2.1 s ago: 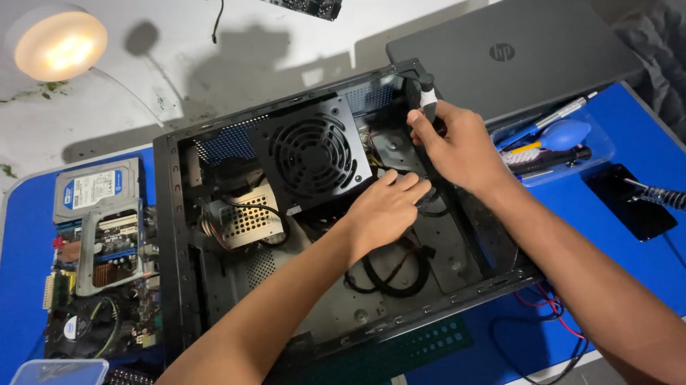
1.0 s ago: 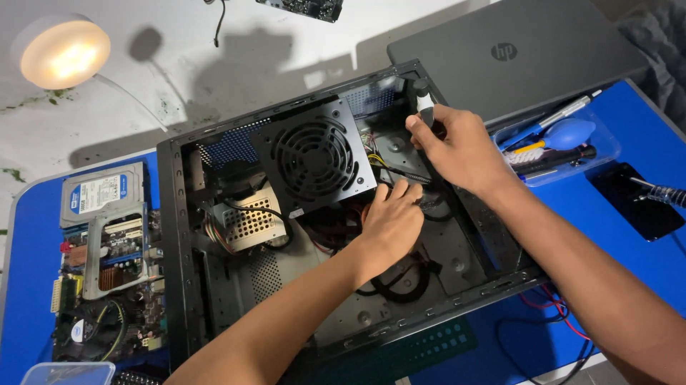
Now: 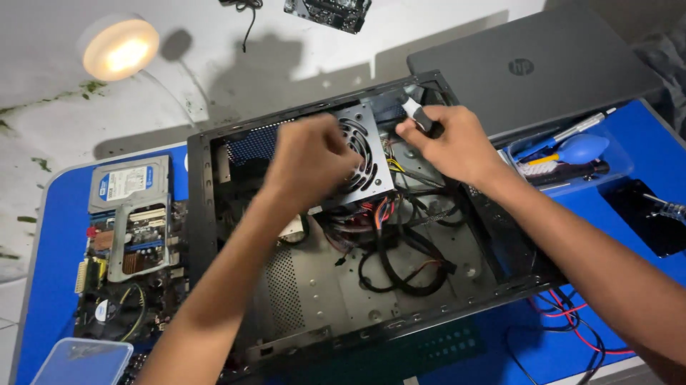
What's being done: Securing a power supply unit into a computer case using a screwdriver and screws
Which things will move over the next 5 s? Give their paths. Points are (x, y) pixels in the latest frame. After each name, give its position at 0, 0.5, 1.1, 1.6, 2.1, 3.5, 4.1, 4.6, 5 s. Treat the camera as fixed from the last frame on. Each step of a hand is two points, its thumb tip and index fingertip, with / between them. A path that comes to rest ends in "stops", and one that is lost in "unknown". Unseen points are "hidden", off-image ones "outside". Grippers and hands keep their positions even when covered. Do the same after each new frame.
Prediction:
black power supply unit: (352, 160) (328, 159) (334, 175) (334, 168) stops
black and white screwdriver: (416, 113) (360, 113) (383, 145) (399, 144) (408, 154) (403, 156) stops
left hand: (350, 159)/(345, 154) (279, 132)/(272, 126) (289, 132)/(287, 119) (298, 138)/(298, 132) (287, 139)/(291, 130) (288, 146)/(292, 131) (287, 143)/(287, 125) stops
right hand: (403, 125)/(411, 139) (355, 164)/(353, 102) (371, 169)/(371, 125) (378, 165)/(387, 123) (378, 173)/(391, 127) (378, 174)/(388, 131) stops

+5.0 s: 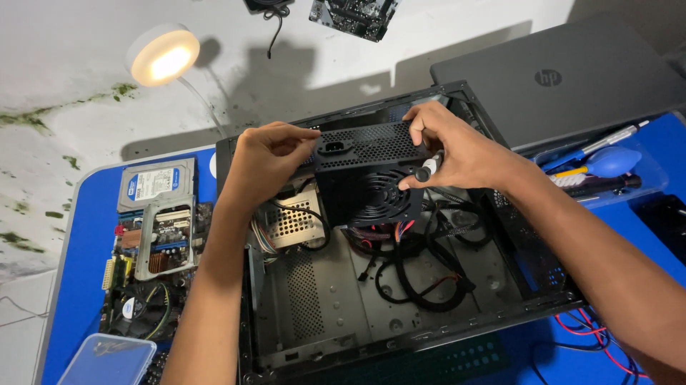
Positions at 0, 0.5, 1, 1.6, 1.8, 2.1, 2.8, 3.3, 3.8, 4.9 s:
black power supply unit: (369, 173) (369, 172) (368, 172) (369, 175) (369, 175) (369, 176) (375, 178) (377, 180) (386, 184) (384, 187)
black and white screwdriver: (428, 168) (426, 169) (425, 172) (425, 176) (424, 177) (424, 177) (432, 178) (439, 138) (426, 84) (401, 110)
left hand: (316, 148)/(320, 130) (313, 150)/(320, 137) (317, 153)/(317, 142) (318, 156)/(316, 148) (319, 163)/(316, 152) (319, 163)/(316, 152) (325, 162)/(322, 153) (327, 166)/(328, 154) (337, 178)/(339, 158) (344, 182)/(344, 159)
right hand: (404, 185)/(416, 144) (402, 187)/(416, 145) (398, 185)/(414, 145) (400, 193)/(413, 150) (399, 194)/(412, 150) (398, 195)/(411, 150) (409, 198)/(425, 152) (413, 156)/(420, 132) (403, 92)/(399, 124) (378, 108)/(366, 126)

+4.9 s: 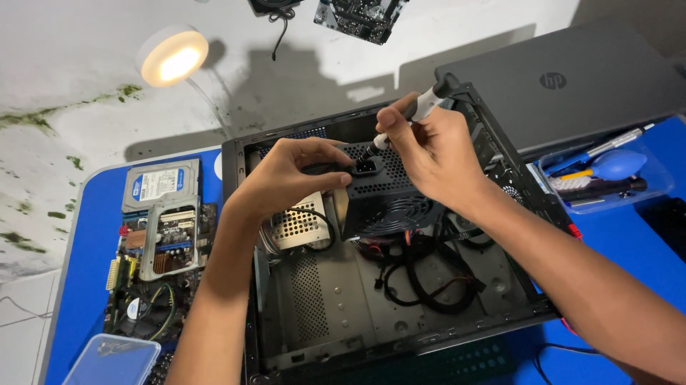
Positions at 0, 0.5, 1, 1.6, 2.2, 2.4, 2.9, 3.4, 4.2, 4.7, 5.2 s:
black and white screwdriver: (411, 113) (404, 116) (392, 107) (372, 84) (371, 97) (379, 101) (353, 98) (370, 99) (369, 94) (387, 90) (378, 100)
left hand: (353, 184)/(352, 161) (355, 181)/(352, 163) (356, 179)/(354, 161) (353, 176)/(350, 171) (354, 175)/(351, 168) (355, 174)/(353, 170) (352, 175)/(352, 167) (355, 176)/(354, 176) (354, 174)/(357, 167) (355, 174)/(359, 166) (360, 187)/(356, 161)
right hand: (388, 111)/(375, 129) (375, 120)/(371, 133) (368, 132)/(356, 116) (366, 104)/(362, 79) (359, 118)/(389, 104) (352, 119)/(364, 93) (357, 119)/(335, 111) (349, 124)/(346, 110) (358, 119)/(349, 91) (357, 115)/(374, 91) (358, 120)/(365, 91)

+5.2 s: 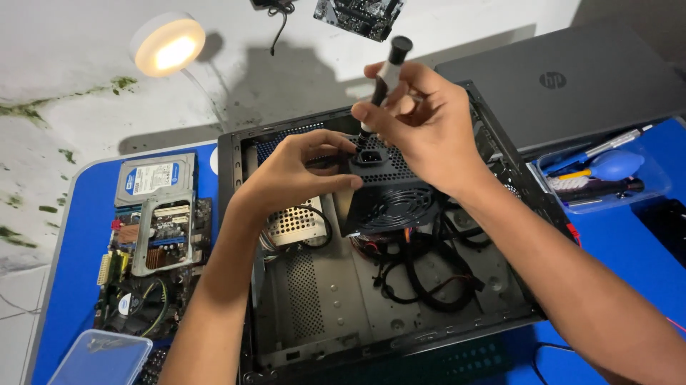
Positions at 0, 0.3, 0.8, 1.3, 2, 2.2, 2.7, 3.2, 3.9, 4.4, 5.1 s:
black and white screwdriver: (381, 92) (378, 82) (372, 83) (383, 79) (401, 89) (373, 81) (374, 88) (389, 95) (384, 81) (382, 88) (390, 77)
left hand: (360, 181)/(356, 156) (360, 184)/(357, 152) (363, 186)/(356, 158) (363, 187)/(359, 155) (365, 187)/(360, 156) (365, 186)/(360, 153) (366, 188)/(361, 155) (363, 184)/(359, 152) (373, 200)/(367, 153) stops
right hand: (360, 112)/(367, 82) (371, 102)/(367, 79) (355, 108)/(382, 125) (379, 92)/(365, 76) (371, 94)/(376, 66) (384, 92)/(369, 71) (369, 105)/(379, 90) (359, 115)/(405, 123) (375, 103)/(376, 116) (362, 113)/(399, 127) (385, 92)/(410, 111)

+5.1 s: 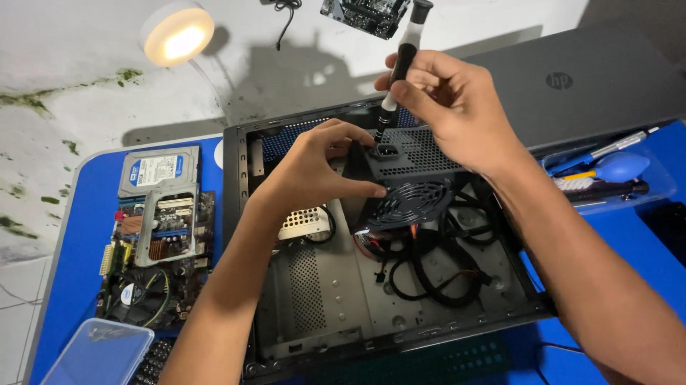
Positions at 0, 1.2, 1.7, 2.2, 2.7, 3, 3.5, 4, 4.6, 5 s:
black and white screwdriver: (401, 71) (405, 73) (405, 75) (409, 70) (413, 77) (415, 77) (418, 73) (415, 75) (423, 72) (420, 75)
right hand: (396, 85)/(420, 105) (397, 90)/(397, 88) (384, 92)/(432, 112) (396, 87)/(397, 61) (396, 86)/(432, 104) (391, 86)/(432, 102) (413, 72)/(420, 25) (399, 83)/(409, 88) (404, 76)/(420, 29) (408, 80)/(408, 66)

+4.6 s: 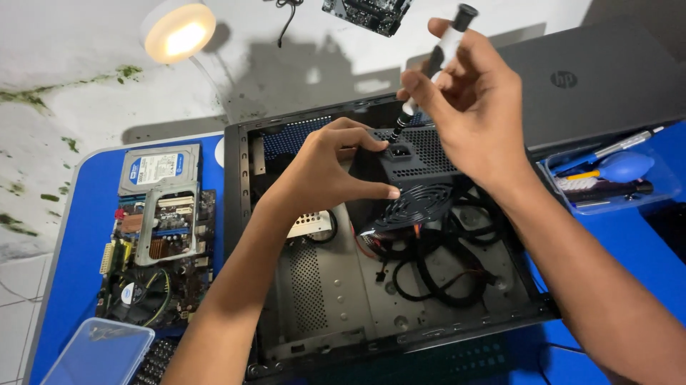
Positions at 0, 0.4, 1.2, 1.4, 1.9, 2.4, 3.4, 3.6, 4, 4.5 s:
right hand: (410, 74)/(427, 27) (414, 78)/(414, 64) (412, 84)/(404, 64) (407, 86)/(431, 96) (416, 77)/(410, 46) (405, 83)/(444, 90) (413, 75)/(465, 102) (409, 76)/(457, 89) (428, 76)/(414, 41) (412, 78)/(452, 44)

